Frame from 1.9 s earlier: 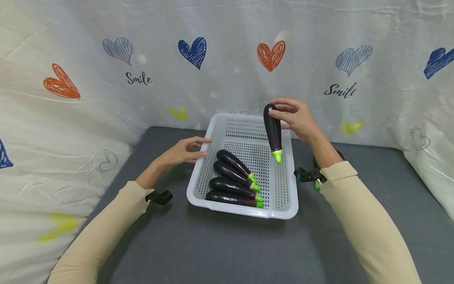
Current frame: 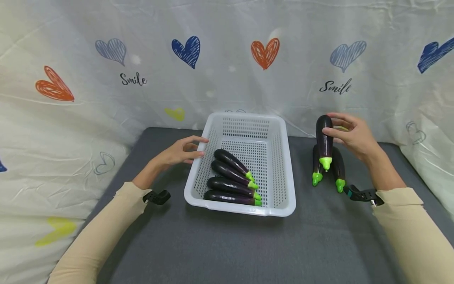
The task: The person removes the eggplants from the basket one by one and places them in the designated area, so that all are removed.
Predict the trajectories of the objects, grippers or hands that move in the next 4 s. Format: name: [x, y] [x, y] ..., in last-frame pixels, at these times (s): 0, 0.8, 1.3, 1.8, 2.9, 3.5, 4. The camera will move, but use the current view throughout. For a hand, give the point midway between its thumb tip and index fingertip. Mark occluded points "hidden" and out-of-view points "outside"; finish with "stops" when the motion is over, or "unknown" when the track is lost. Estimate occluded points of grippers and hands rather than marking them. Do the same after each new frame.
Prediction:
purple eggplant with green stem: [325, 142] [343, 156] [355, 158] [360, 163] [352, 169] [347, 167] [347, 167]
right hand: [326, 124] [347, 137] [359, 140] [363, 148] [352, 153] [356, 151] [363, 145]

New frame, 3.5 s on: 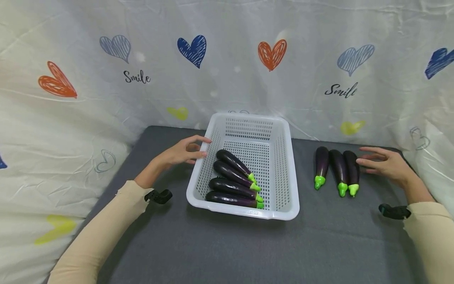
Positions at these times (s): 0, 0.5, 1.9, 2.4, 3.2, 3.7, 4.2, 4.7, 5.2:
right hand: [360, 155] [367, 149] [306, 125] [286, 120] [252, 118] [240, 119] [230, 131] [222, 142] [221, 153]

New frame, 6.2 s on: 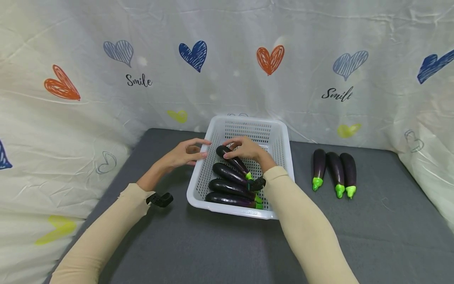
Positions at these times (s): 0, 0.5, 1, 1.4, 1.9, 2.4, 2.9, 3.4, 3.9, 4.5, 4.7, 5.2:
purple eggplant with green stem: [235, 162] [234, 157] [234, 153] [236, 148] [239, 140] [249, 134] [259, 134] [271, 132] [287, 132] [305, 135] [308, 137] [322, 148]
right hand: [222, 151] [223, 143] [224, 138] [228, 132] [232, 123] [244, 116] [256, 114] [270, 112] [289, 112] [310, 116] [315, 119] [328, 132]

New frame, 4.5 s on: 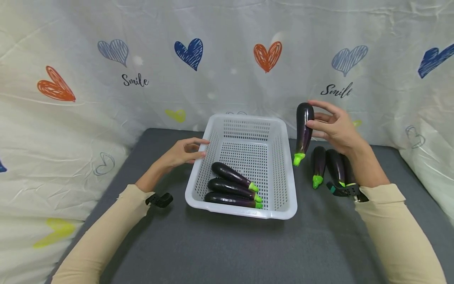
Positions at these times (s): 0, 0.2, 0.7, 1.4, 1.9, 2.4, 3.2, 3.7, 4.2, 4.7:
purple eggplant with green stem: [304, 133] [307, 135] [321, 148] [340, 163] [357, 165] [363, 167] [363, 167] [363, 169] [360, 172] [359, 172]
right hand: [309, 114] [313, 117] [327, 129] [350, 147] [365, 152] [370, 152] [369, 152] [367, 154] [366, 159] [372, 157]

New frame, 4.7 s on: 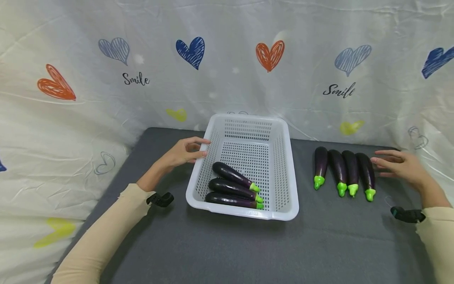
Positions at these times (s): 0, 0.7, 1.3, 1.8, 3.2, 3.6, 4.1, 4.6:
right hand: [374, 157] [348, 135] [307, 130] [269, 134] [229, 147] [220, 143] [216, 154] [216, 167]

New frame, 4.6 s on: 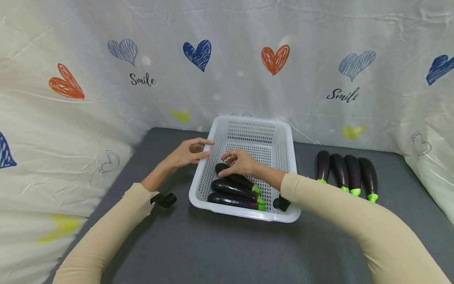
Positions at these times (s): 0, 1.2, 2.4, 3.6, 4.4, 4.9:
purple eggplant with green stem: [238, 178] [235, 166] [262, 151] [285, 155] [312, 155] [328, 157]
right hand: [219, 167] [221, 151] [257, 128] [285, 134] [314, 134] [332, 135]

